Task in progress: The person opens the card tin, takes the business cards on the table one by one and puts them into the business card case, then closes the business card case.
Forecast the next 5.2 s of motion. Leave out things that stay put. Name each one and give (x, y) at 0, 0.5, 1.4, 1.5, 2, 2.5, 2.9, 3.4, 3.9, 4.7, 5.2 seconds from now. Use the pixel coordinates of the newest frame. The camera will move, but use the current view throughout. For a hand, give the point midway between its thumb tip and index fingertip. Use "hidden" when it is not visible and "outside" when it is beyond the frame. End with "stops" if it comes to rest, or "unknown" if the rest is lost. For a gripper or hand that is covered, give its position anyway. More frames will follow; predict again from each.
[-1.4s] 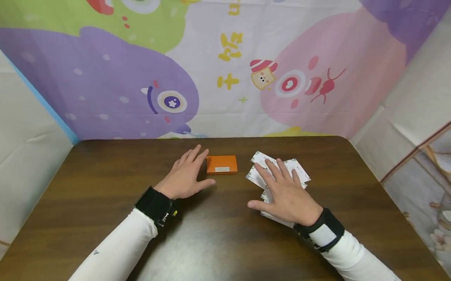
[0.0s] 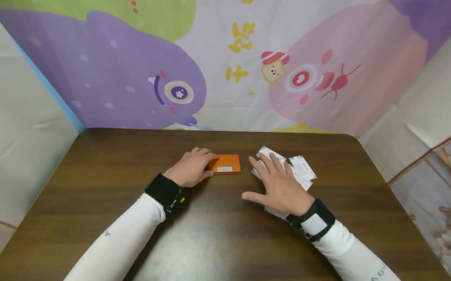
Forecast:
orange business card case: (225, 164) (223, 175) (224, 193) (223, 193) (224, 193) (225, 195) (226, 196) (225, 194) (226, 192) stops
left hand: (215, 164) (212, 176) (212, 195) (212, 196) (212, 196) (212, 194) (213, 189) (212, 182) (210, 187) (212, 190) (212, 191)

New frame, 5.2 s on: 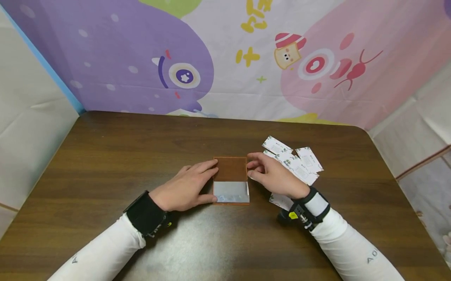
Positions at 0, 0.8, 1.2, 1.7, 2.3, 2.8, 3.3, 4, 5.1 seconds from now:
white floral business card: hidden (283, 184) (283, 184) (283, 184) (289, 186) (287, 187) (279, 178) (251, 171) (231, 180)
right hand: (244, 162) (263, 163) (274, 172) (287, 185) (289, 189) (293, 181) (286, 171) (259, 163) (238, 168)

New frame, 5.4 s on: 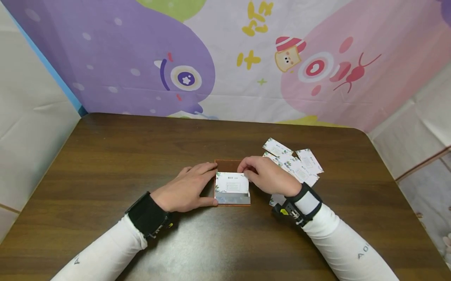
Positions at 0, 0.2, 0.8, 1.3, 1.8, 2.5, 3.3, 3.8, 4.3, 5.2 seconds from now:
white floral business card: (277, 200) (277, 200) (277, 200) (277, 200) (277, 200) (277, 200) (277, 200) (293, 203) (294, 203) (293, 200)
right hand: (238, 171) (238, 173) (237, 178) (237, 180) (241, 180) (257, 186) (278, 192) (285, 199) (289, 204) (293, 191)

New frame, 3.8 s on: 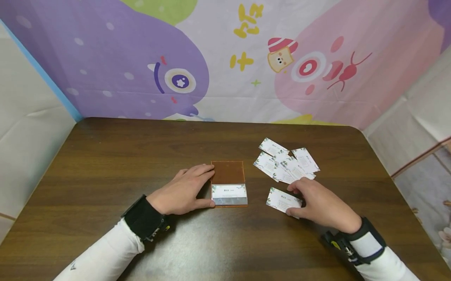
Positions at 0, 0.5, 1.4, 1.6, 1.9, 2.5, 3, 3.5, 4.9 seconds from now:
white floral business card: (283, 201) (284, 202) (283, 198) (283, 197) (281, 192) (268, 181) (254, 175) (240, 174) (228, 182)
right hand: (282, 198) (286, 204) (289, 191) (290, 187) (289, 183) (277, 172) (266, 167) (250, 164) (236, 170)

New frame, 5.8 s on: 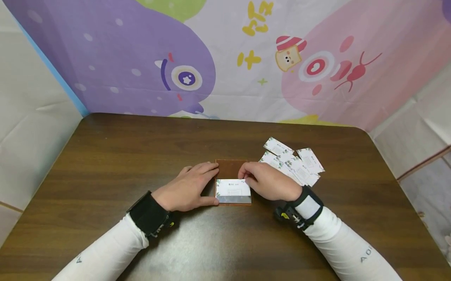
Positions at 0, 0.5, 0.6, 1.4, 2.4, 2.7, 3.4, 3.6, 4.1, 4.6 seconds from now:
right hand: (240, 177) (239, 180) (239, 180) (240, 178) (262, 169) (271, 164) (292, 158) (297, 158) (304, 160) (305, 160)

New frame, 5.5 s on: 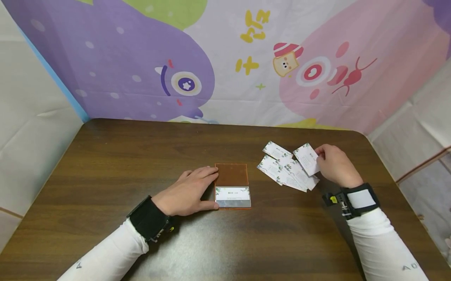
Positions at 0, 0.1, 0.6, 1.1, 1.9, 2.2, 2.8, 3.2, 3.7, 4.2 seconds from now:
white floral business card: (307, 159) (306, 158) (295, 156) (282, 156) (256, 162) (248, 166) (235, 173) (231, 179) (231, 184) (231, 189)
right hand: (311, 153) (309, 153) (299, 150) (287, 150) (262, 154) (251, 158) (237, 164) (233, 167) (231, 172) (231, 177)

